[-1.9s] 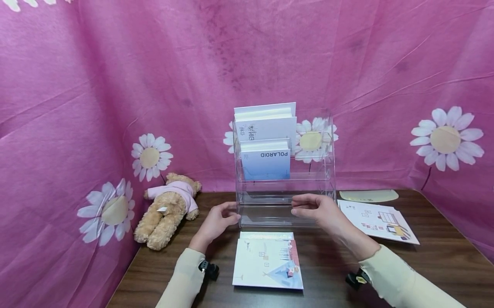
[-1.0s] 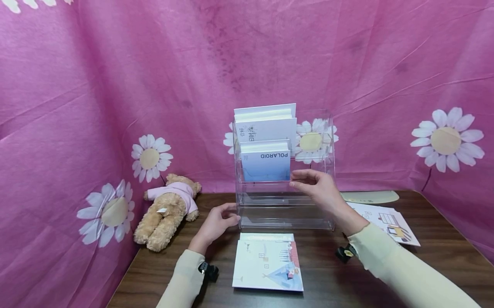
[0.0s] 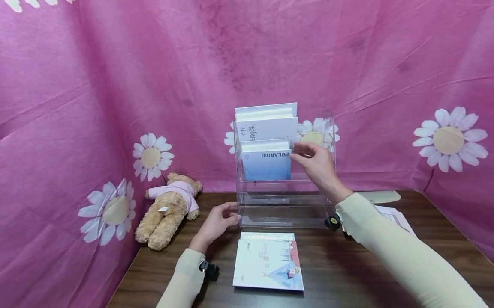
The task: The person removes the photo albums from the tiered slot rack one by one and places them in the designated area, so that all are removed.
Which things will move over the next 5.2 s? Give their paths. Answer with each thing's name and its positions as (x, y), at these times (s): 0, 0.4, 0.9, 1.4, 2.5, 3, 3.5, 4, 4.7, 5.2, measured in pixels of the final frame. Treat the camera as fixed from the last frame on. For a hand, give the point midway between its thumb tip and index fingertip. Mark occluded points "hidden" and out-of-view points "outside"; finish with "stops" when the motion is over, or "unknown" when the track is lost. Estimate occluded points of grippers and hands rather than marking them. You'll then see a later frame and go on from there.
blue Polaroid photo album: (267, 163) (267, 163) (267, 164) (267, 163) (267, 163) (268, 161) (268, 161) (267, 160) (272, 157) (280, 155)
right hand: (297, 149) (295, 146) (293, 147) (292, 148) (293, 147) (293, 145) (293, 145) (293, 144) (299, 141) (310, 139)

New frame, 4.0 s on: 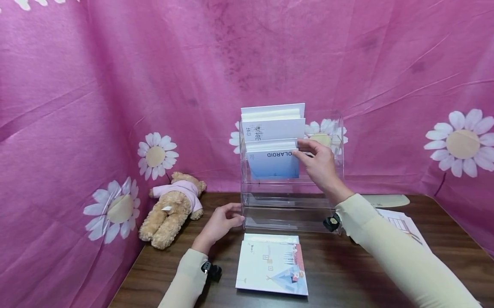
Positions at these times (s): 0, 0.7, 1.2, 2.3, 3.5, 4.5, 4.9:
blue Polaroid photo album: (273, 162) (279, 158) (286, 156) (312, 167) (337, 193) (358, 229) (360, 250)
right hand: (300, 146) (306, 143) (317, 141) (347, 155) (380, 184) (405, 219) (408, 241)

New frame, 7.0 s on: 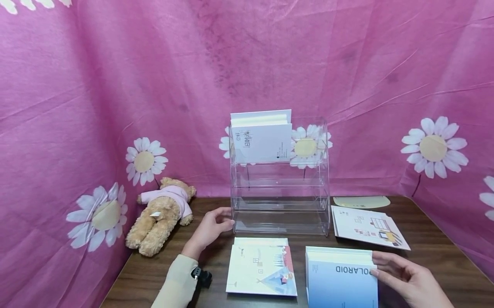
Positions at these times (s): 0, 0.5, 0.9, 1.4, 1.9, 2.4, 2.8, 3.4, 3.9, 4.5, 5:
blue Polaroid photo album: (342, 283) (341, 282) (339, 279) (337, 277) (335, 275) (334, 274) stops
right hand: (380, 269) (374, 261) (370, 258) (368, 256) (362, 255) (360, 255) (357, 254) (355, 255) (356, 255) (357, 256) (362, 252)

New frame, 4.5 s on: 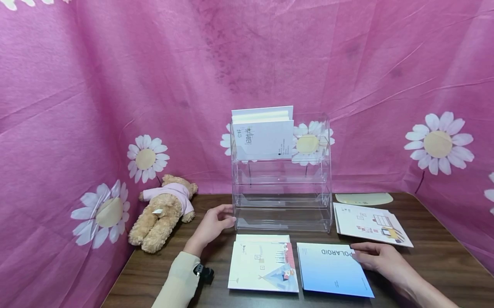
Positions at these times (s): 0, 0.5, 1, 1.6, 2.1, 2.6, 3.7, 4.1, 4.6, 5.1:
right hand: (359, 253) (364, 249) (363, 226) (349, 195) (335, 161) (319, 138) (294, 118) stops

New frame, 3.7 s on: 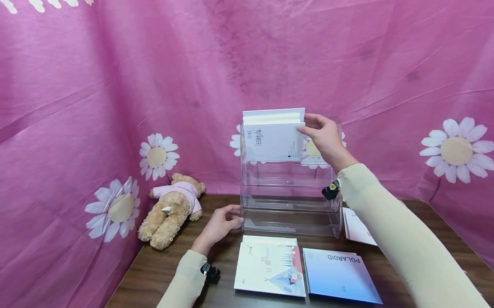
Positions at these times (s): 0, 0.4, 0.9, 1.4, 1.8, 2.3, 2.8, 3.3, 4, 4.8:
white photo album with black characters: (274, 138) (274, 138) (274, 137) (274, 134) (274, 133) (276, 132) (276, 132) (281, 130) (291, 131) (297, 144)
right hand: (305, 119) (304, 120) (304, 119) (304, 116) (305, 115) (307, 114) (308, 114) (313, 111) (326, 113) (333, 127)

